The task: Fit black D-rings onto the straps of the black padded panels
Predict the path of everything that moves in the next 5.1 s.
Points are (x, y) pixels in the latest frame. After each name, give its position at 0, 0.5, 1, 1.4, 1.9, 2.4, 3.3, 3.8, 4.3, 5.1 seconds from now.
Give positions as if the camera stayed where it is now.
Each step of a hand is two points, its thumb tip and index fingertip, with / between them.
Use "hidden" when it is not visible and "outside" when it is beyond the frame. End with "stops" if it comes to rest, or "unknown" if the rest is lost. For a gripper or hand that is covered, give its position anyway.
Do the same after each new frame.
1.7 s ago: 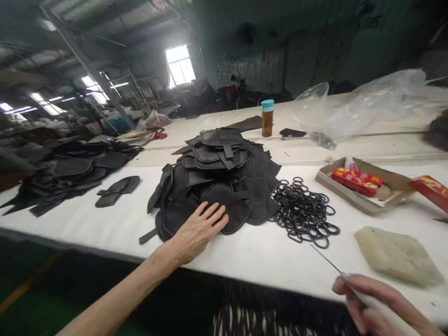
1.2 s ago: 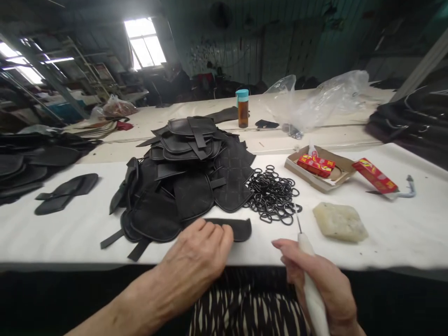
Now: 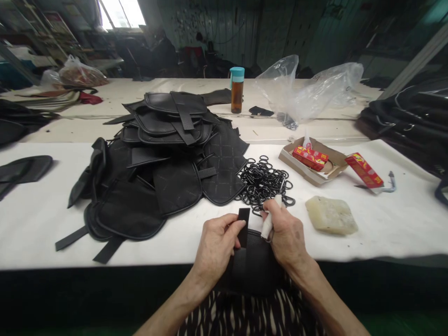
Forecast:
black padded panel with strap: (252, 263) (249, 263) (242, 270) (243, 269) (241, 267) (245, 265) (232, 235) (234, 239) (231, 239) (232, 242)
white-handled awl: (271, 217) (276, 223) (262, 232) (258, 235) (265, 245) (273, 228) (266, 285) (262, 272) (264, 270) (263, 275)
black D-ring: hidden (258, 210) (248, 214) (242, 217) (242, 227) (241, 223) (234, 267) hidden hidden hidden
left hand: (245, 221)/(245, 235) (244, 223)/(247, 225) (244, 225)/(249, 229) (243, 226)/(247, 229) (242, 228)/(248, 224) (237, 229)/(237, 221) (236, 237)/(245, 247) (228, 244)/(246, 249) (240, 254)/(248, 267) (236, 251)/(244, 268)
right hand: (268, 214)/(262, 213) (266, 214)/(265, 214) (257, 222)/(248, 221) (254, 228)/(244, 229) (253, 233)/(249, 231) (251, 219)/(259, 214) (250, 269)/(244, 264) (248, 260)/(250, 258) stops

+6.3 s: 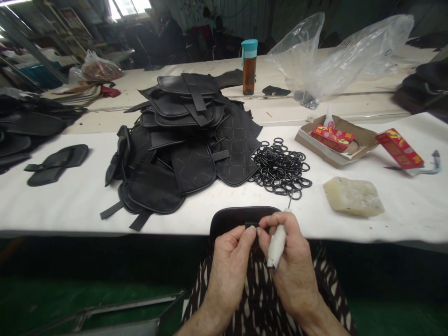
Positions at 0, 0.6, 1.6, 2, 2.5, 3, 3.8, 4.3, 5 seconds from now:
black padded panel with strap: (244, 219) (239, 221) (249, 233) (249, 233) (251, 212) (253, 208) (252, 207) (254, 206) (265, 200)
white-handled awl: (277, 243) (274, 245) (285, 238) (284, 239) (291, 218) (276, 255) (270, 256) (277, 252) (442, 241)
black D-ring: hidden hidden (244, 263) (247, 258) (250, 237) (250, 233) (251, 233) (254, 231) (265, 219)
left hand: (254, 228)/(257, 249) (257, 235)/(258, 242) (251, 236)/(256, 249) (249, 234)/(256, 242) (253, 216)/(256, 222) (253, 215)/(249, 220) (252, 215)/(252, 222) (252, 215)/(253, 223) (263, 205)/(268, 205)
right hand: (264, 231)/(265, 228) (261, 235)/(261, 232) (269, 225)/(270, 221) (269, 224)/(269, 222) (278, 211)/(282, 207) (267, 242)/(258, 241) (265, 242)/(256, 240) (264, 240)/(263, 241) (396, 214)/(391, 210)

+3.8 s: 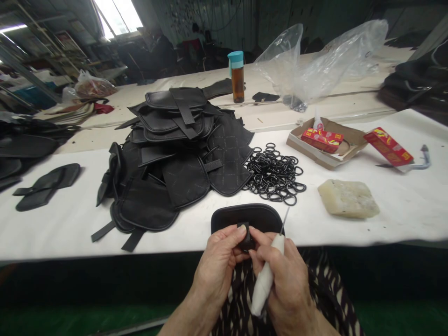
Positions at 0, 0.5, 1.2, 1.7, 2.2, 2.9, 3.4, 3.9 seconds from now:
black padded panel with strap: (246, 218) (249, 217) (260, 209) (261, 209) (261, 208) (260, 210) stops
white-handled awl: (268, 271) (275, 267) (440, 245) outside (430, 204) outside (341, 227) (329, 225)
black D-ring: (247, 247) (249, 244) (261, 229) (261, 229) (261, 228) (261, 229) (266, 231) (266, 232)
left hand: (247, 227)/(248, 235) (248, 227)/(249, 235) (259, 214)/(264, 214) (259, 217)/(263, 213) (261, 216)/(262, 213) (260, 217)/(263, 214) (263, 217)/(268, 219) (263, 218)/(270, 220)
right hand: (262, 256)/(252, 254) (260, 253)/(259, 256) (391, 219)/(385, 214) (404, 199)/(402, 202) (383, 192)/(380, 197) (390, 204)/(391, 205) (306, 221)/(306, 213) (297, 222)/(296, 212)

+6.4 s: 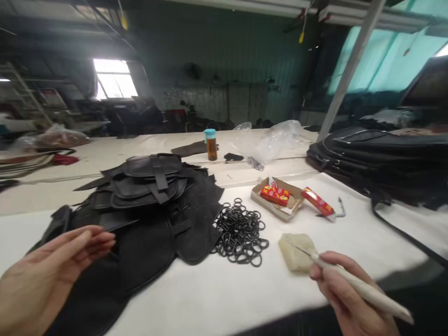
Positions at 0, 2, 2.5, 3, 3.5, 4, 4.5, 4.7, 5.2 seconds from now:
white-handled awl: (354, 284) (353, 250) (356, 249) (349, 222) (330, 205) (371, 239) (391, 259) (387, 256) (385, 257)
small white glue bottle with red label: (273, 185) (266, 181) (267, 180) (281, 185) (302, 195) (335, 223) (350, 238) (343, 236) (344, 246)
right hand: (325, 276)/(323, 266) (336, 242)/(335, 240) (339, 242)/(341, 237) (329, 217)/(331, 214) (314, 196)/(322, 200) (346, 227)/(357, 231) (363, 243)/(372, 246) (357, 242)/(366, 244) (359, 250)/(368, 253)

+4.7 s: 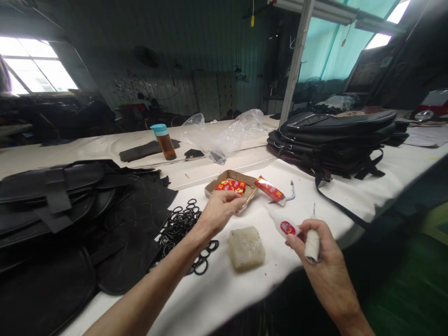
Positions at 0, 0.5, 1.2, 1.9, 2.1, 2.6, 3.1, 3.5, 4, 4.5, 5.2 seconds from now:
white-handled awl: (313, 244) (308, 247) (288, 251) (275, 239) (274, 237) (267, 238) (266, 240) (267, 242) (266, 244) stops
small white glue bottle with red label: (286, 227) (280, 241) (269, 254) (261, 244) (259, 241) (253, 238) (251, 241) stops
left hand: (246, 203)/(245, 211) (309, 332)/(314, 334) (260, 252)/(270, 253) (264, 251)/(264, 251) (262, 250)/(261, 252) (258, 247)/(260, 249) unknown
right hand: (290, 234)/(299, 233) (288, 245)/(297, 245) (284, 260)/(279, 256) (274, 247)/(267, 241) (268, 245)/(263, 236) (255, 241)/(258, 236) (257, 244)/(257, 239) (261, 245)/(256, 241) (261, 246)/(255, 242) (264, 247)/(256, 242) (264, 248)/(257, 246)

